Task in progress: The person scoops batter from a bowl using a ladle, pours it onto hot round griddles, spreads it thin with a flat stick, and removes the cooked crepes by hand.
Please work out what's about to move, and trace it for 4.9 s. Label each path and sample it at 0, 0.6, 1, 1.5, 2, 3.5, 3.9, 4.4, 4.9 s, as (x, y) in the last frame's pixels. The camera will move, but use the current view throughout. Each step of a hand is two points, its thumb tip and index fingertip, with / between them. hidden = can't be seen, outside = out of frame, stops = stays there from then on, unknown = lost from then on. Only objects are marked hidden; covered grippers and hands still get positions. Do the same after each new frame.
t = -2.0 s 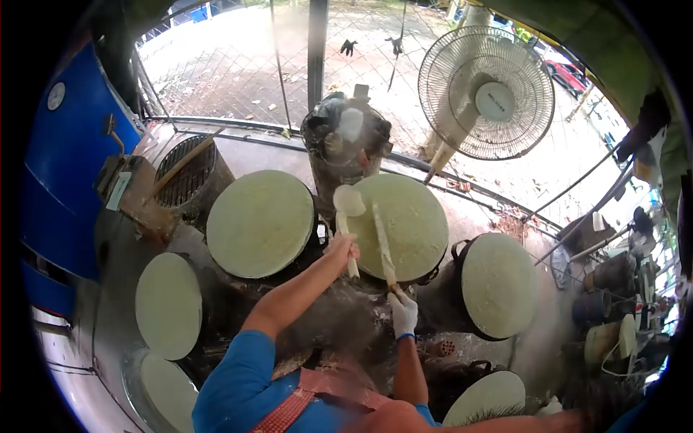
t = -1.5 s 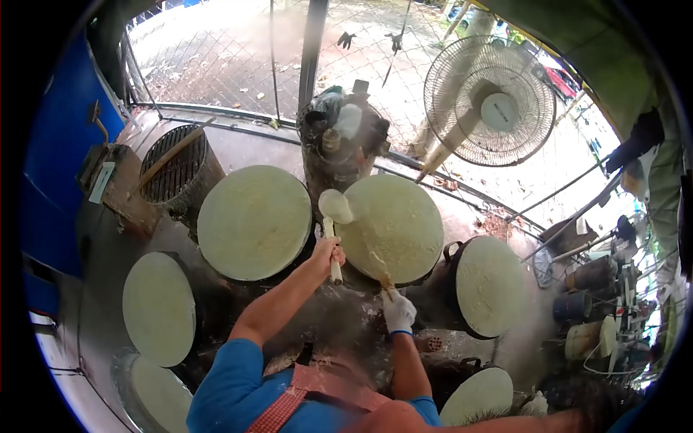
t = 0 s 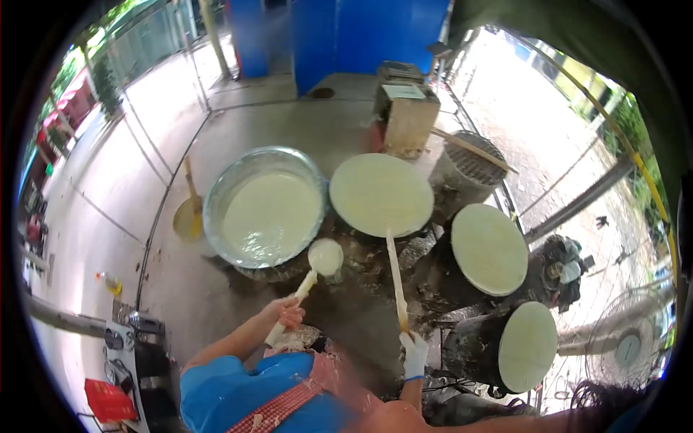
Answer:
metal ladle with batter-coated handle: (304, 289) (233, 240) (219, 199) (190, 90) (259, 266) outside outside outside outside
flat wooden spreading stick: (397, 284) (254, 232) (250, 235) (262, 132) (277, 324) outside outside outside outside
left hand: (296, 296)/(308, 295) (238, 245)/(237, 244) (219, 205)/(215, 207) (171, 121)/(185, 114) (243, 256)/(236, 256) outside outside outside outside
right hand: (404, 335)/(404, 332) (272, 238)/(284, 240) (246, 267)/(259, 273) (247, 208)/(256, 212) (235, 356)/(242, 359) outside outside outside outside

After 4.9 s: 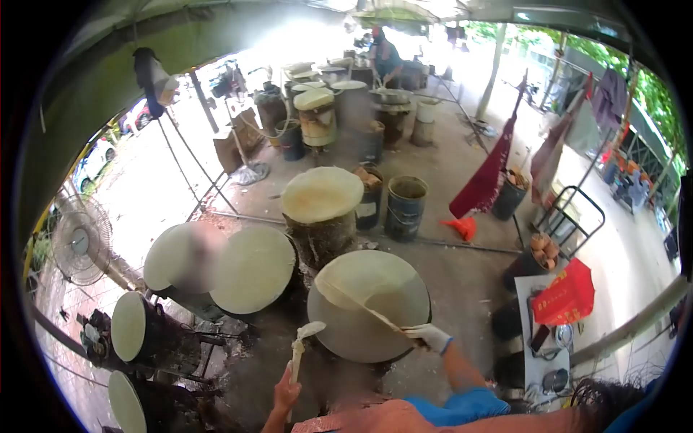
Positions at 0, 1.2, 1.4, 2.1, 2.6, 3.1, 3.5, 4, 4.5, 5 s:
metal ladle with batter-coated handle: (297, 359) (287, 405) (285, 411) (260, 421) outside (274, 429) (297, 419) (282, 416) (268, 410) (292, 359)
flat wooden spreading stick: (366, 309) (359, 321) (368, 305) (352, 371) (343, 378) (399, 347) (419, 329) (400, 334) (428, 301) (389, 338)
left hand: (298, 386)/(290, 364) (301, 425)/(284, 410) (300, 430)/(283, 416) outside/(259, 424) outside outside (293, 432)/outside (277, 429)/outside (263, 424)/(267, 423) (291, 371)/(285, 380)
right hand: (409, 328)/(407, 331) (411, 323)/(406, 323) (414, 311)/(407, 309) (365, 407)/(372, 399) (357, 403)/(361, 398) (410, 388)/(413, 386) (426, 364)/(430, 359) (410, 357)/(412, 352) (426, 342)/(428, 338) (417, 373)/(422, 370)

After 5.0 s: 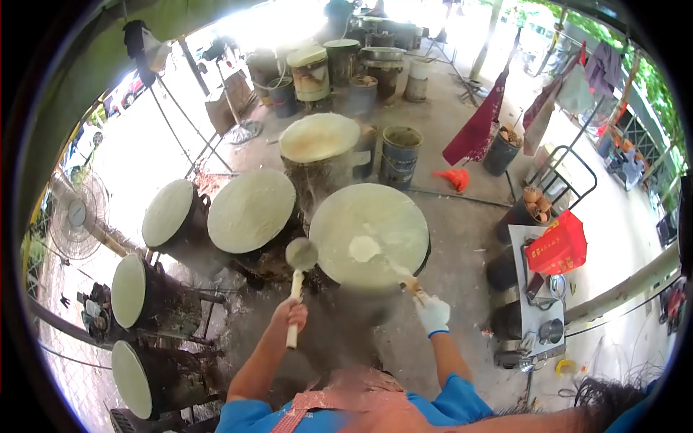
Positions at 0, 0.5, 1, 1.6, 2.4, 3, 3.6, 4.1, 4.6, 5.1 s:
metal ladle with batter-coated handle: (297, 285) (298, 295) (225, 329) outside (163, 409) (150, 402) (152, 402) (125, 396) (133, 402) (138, 417)
flat wooden spreading stick: (392, 263) (360, 281) (272, 281) (161, 360) (134, 366) (126, 338) (120, 335) (125, 360) (131, 374) (131, 377)
left hand: (296, 298)/(291, 308) (300, 309)/(301, 305) (231, 338)/(235, 341) outside (170, 412)/(165, 408) (155, 406)/(152, 403) (157, 406)/(153, 402) (125, 393)/(129, 395) (131, 394)/(135, 398) (141, 422)/(139, 414)
right hand: (421, 298)/(425, 296) (382, 331)/(387, 329) (307, 313)/(312, 301) (185, 352)/(188, 347) (142, 346)/(142, 346) (139, 327)/(139, 326) (134, 327)/(136, 326) (140, 345)/(140, 344) (138, 361)/(140, 360) (138, 363)/(138, 361)

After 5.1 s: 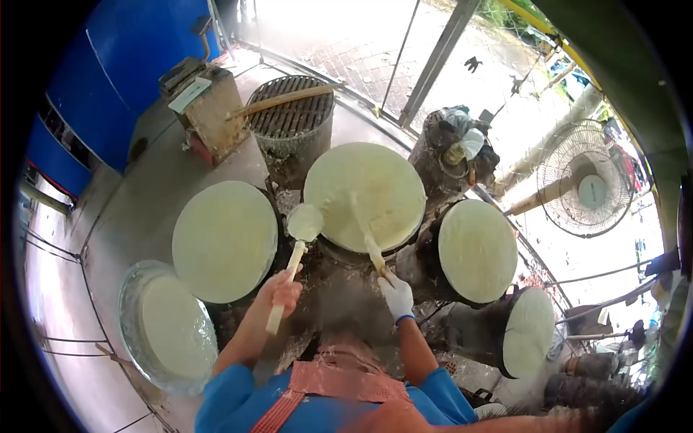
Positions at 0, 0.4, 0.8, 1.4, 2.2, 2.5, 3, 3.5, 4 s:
metal ladle with batter-coated handle: (295, 259) (281, 294) (336, 331) (406, 353) (363, 362) (321, 357) (261, 360) (251, 340) (206, 358)
flat wooden spreading stick: (368, 238) (372, 241) (411, 294) (460, 309) (516, 190) (515, 143) (315, 55) (266, 93) (235, 122)
thin round pale crepe: (478, 251) (478, 251) (478, 251) (478, 251) (509, 222) (535, 203) (372, 120) (276, 83) (290, 105)
left hand: (284, 269)/(300, 263) (270, 307)/(278, 311) (305, 357)/(317, 346) (394, 361)/(389, 371) (354, 375)/(361, 374) (319, 370)/(326, 371) (266, 377)/(275, 378) (262, 355)/(266, 352) (217, 372)/(211, 358)
right hand: (385, 280)/(388, 272) (380, 281)/(383, 278) (419, 341)/(421, 332) (472, 346)/(479, 345) (548, 244)/(551, 240) (563, 188)/(568, 185) (353, 68)/(359, 68) (320, 83)/(321, 87) (262, 139)/(267, 137)

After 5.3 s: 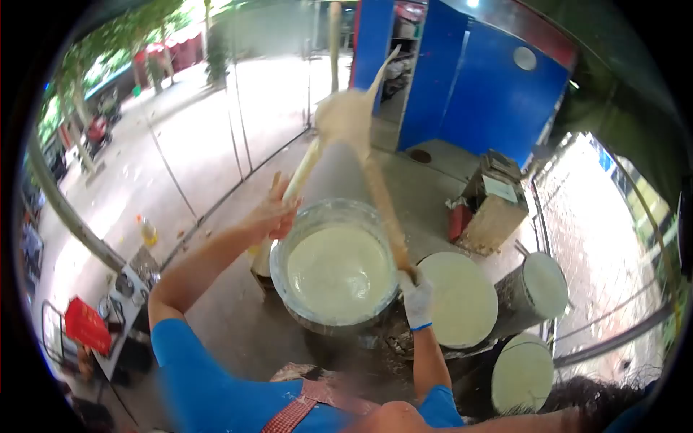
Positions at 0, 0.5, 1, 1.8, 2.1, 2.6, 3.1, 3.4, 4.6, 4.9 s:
metal ladle with batter-coated handle: (304, 173) (389, 290) outside outside outside outside outside outside outside outside
flat wooden spreading stick: (381, 195) (416, 333) outside outside outside outside outside outside outside outside
left hand: (302, 200)/(302, 181) (368, 301)/(357, 308) outside outside outside outside outside/(498, 432) outside outside outside
right hand: (401, 273)/(404, 271) (406, 390)/(409, 386) outside outside outside outside outside outside outside outside

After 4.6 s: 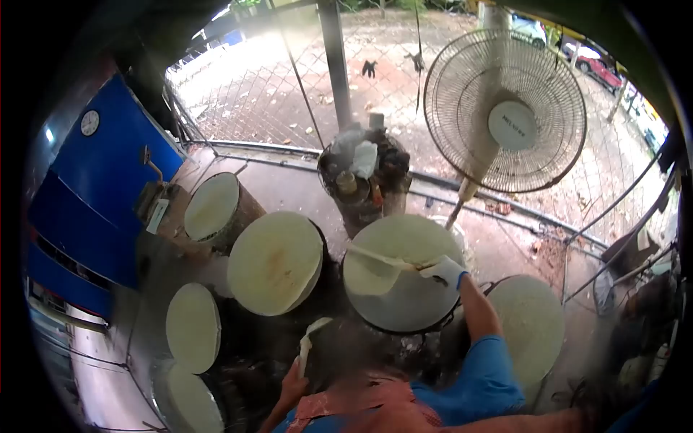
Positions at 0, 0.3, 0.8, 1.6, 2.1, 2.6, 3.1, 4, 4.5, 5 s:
metal ladle with batter-coated handle: (304, 352) (304, 355) (293, 365) (247, 390) (281, 388) (311, 383) (286, 374) (329, 322) (312, 353) (317, 373)
flat wooden spreading stick: (390, 261) (408, 284) (450, 351) (365, 359) (431, 327) (451, 265) (431, 306) (436, 334) (381, 356) (438, 345)
left hand: (304, 379)/(297, 359) (305, 381)/(297, 361) (286, 386)/(283, 366) (235, 408)/(250, 394) (270, 401)/(269, 403) (299, 400)/(308, 394) (277, 385)/(282, 384) (333, 334)/(329, 328) (315, 366)/(315, 363) (311, 379)/(322, 375)
right hand: (427, 275)/(423, 271) (458, 293)/(453, 291) (478, 392)/(477, 390) (366, 381)/(371, 376) (427, 367)/(431, 363) (459, 299)/(460, 296) (420, 350)/(420, 344) (441, 363)/(447, 360) (392, 393)/(397, 389) (440, 375)/(450, 368)

